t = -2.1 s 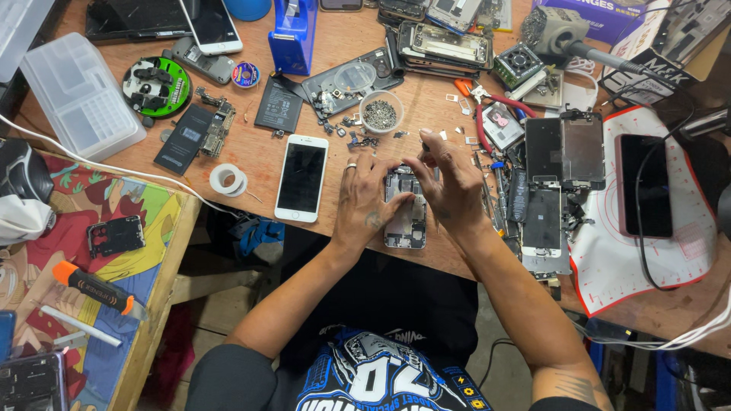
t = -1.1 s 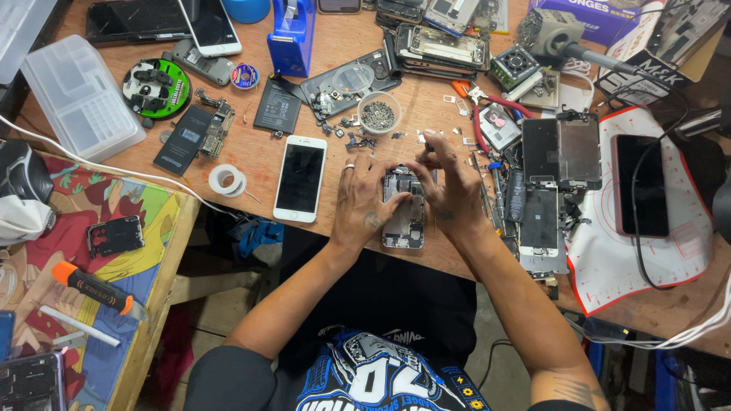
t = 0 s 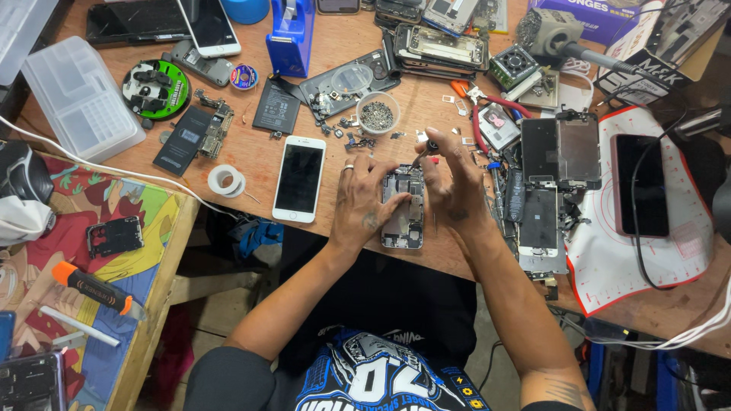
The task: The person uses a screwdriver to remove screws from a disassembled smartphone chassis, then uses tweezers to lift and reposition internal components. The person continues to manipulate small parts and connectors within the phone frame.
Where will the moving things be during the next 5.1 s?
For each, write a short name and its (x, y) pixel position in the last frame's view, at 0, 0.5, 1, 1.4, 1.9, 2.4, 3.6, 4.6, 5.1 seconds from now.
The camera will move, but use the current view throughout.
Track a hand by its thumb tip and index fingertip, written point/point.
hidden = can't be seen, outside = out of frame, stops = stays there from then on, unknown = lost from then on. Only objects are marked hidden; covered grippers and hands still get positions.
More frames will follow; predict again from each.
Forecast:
black-handled precision screwdriver: (427, 152) (427, 155) (430, 150) (436, 147) (441, 147) (453, 144) (450, 142) (444, 143) (444, 141)
left hand: (411, 199)/(393, 167) (411, 199)/(394, 169) (410, 199)/(394, 168) (411, 197)/(395, 169) (408, 180)/(400, 171) (375, 115)/(372, 114) (397, 180)/(396, 164) (394, 173)/(398, 166) (384, 174)/(387, 166)
right hand: (419, 162)/(431, 133) (421, 159)/(432, 133) (418, 163)/(434, 130) (430, 156)/(453, 120) (437, 154)/(469, 117) (447, 149)/(482, 114) (444, 149)/(478, 112) (435, 152)/(466, 113) (438, 151)/(460, 115)

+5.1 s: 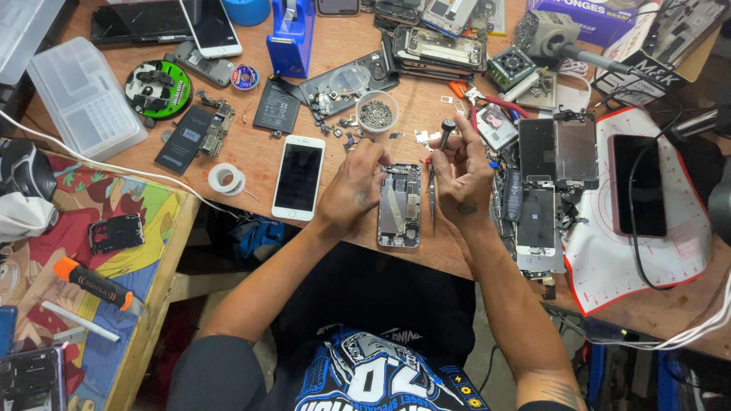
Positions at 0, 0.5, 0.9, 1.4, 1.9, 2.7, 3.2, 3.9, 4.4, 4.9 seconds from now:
black-handled precision screwdriver: (442, 142) (436, 145) (431, 148) (432, 147) (429, 150) (427, 149) (426, 150) (425, 150) (424, 151) (419, 154)
left hand: (382, 175)/(385, 166) (382, 178)/(386, 171) (385, 176)/(387, 168) (385, 178)/(384, 161) (393, 168)/(387, 164) (397, 161)/(389, 163) (397, 162)/(395, 159) (392, 170)/(390, 166) (394, 178)/(390, 168) (392, 170)/(386, 169)
right hand: (436, 152)/(458, 115) (431, 153)/(441, 125) (423, 156)/(434, 126) (425, 156)/(433, 128) (423, 157)/(431, 130) (423, 158)/(430, 132) (422, 158)/(428, 132) (422, 159)/(428, 132) (419, 160)/(426, 133) (417, 161)/(421, 135)

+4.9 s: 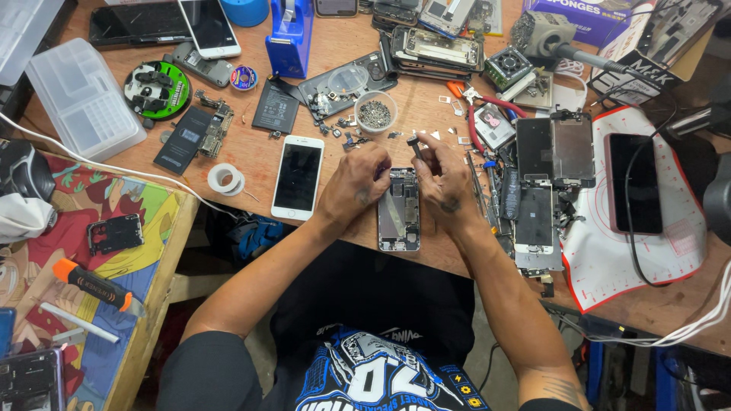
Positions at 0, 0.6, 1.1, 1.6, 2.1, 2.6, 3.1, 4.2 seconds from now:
right hand: (416, 161)/(420, 135) (417, 159)/(417, 141) (414, 156)/(414, 138) (413, 158)/(410, 142) (406, 160)/(402, 142) (409, 158)/(405, 140) stops

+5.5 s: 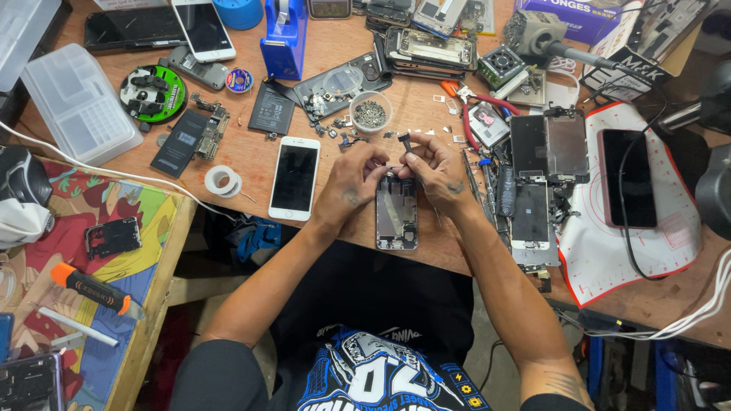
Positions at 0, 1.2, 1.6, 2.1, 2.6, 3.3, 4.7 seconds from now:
black-handled precision screwdriver: (413, 160) (435, 144) (445, 157) hidden hidden hidden hidden
red-capped precision screwdriver: (425, 189) (425, 189) (425, 189) (429, 181) (434, 139) (395, 151) (384, 154)
left hand: (385, 168)/(386, 159) (387, 189)/(380, 183) (387, 199)/(381, 182) (388, 199)/(383, 185) stops
right hand: (409, 156)/(407, 138) (430, 144)/(438, 126) (439, 158)/(449, 127) (421, 185)/(437, 176) (427, 149)/(435, 137) (397, 156)/(406, 126) (389, 164)/(389, 139)

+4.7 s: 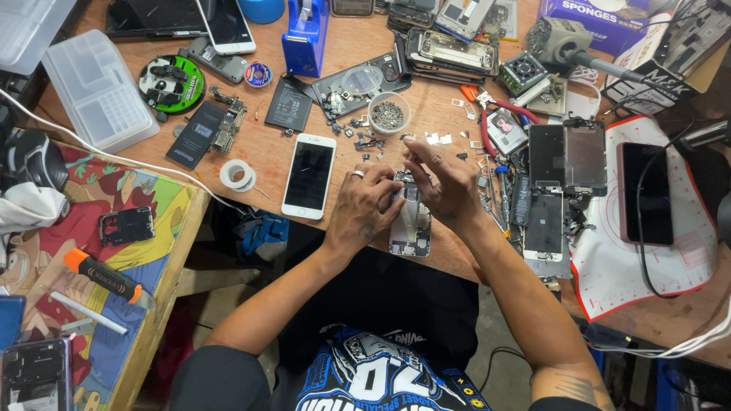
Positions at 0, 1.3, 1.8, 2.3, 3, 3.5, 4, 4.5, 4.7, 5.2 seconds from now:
red-capped precision screwdriver: (409, 154) (419, 151) (422, 150) (422, 153) (423, 153) (438, 145) (451, 141) (451, 138) (441, 146) (426, 152)
left hand: (405, 202)/(398, 189) (405, 202)/(400, 187) (406, 200)/(400, 187) (405, 201)/(401, 186) (405, 202)/(400, 187) (404, 184)/(399, 175) (394, 150)/(395, 151) (380, 117)/(387, 103) (413, 183)/(400, 154) (418, 200)/(399, 169)
right hand: (409, 163)/(411, 139) (415, 157)/(423, 133) (419, 155)/(423, 128) (414, 158)/(424, 131) (416, 158)/(425, 128) (437, 148)/(456, 117) (449, 143)/(474, 112) (447, 145)/(471, 116) (435, 151)/(456, 120) (422, 157)/(435, 128)

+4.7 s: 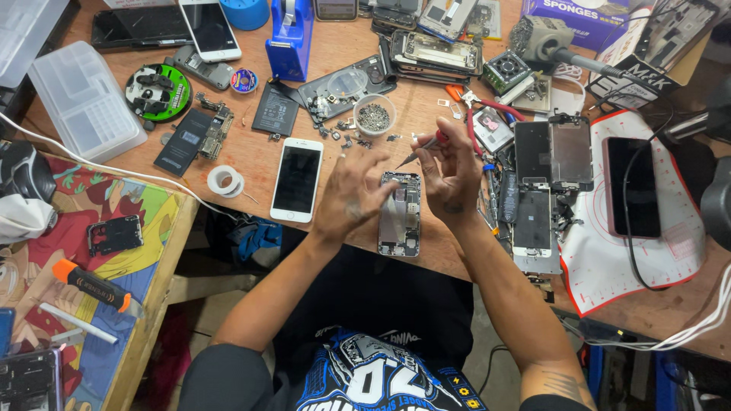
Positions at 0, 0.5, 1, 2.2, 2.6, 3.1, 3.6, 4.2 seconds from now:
red-capped precision screwdriver: (424, 148) (410, 155) (401, 156) (405, 158) (406, 154) (405, 156) (409, 150) (423, 146)
left hand: (398, 186)/(385, 157) (404, 202)/(385, 173) (406, 203)/(385, 172) (404, 203)/(385, 172) (404, 203)/(386, 172) (400, 202)/(385, 172) (406, 202)/(385, 171) (396, 178)/(393, 174)
right hand: (420, 153)/(439, 123) (407, 160)/(418, 131) (390, 163)/(400, 134) (399, 158)/(406, 132) (404, 155)/(408, 128) (399, 159)/(410, 130) (404, 154)/(420, 121) (420, 150)/(445, 114)

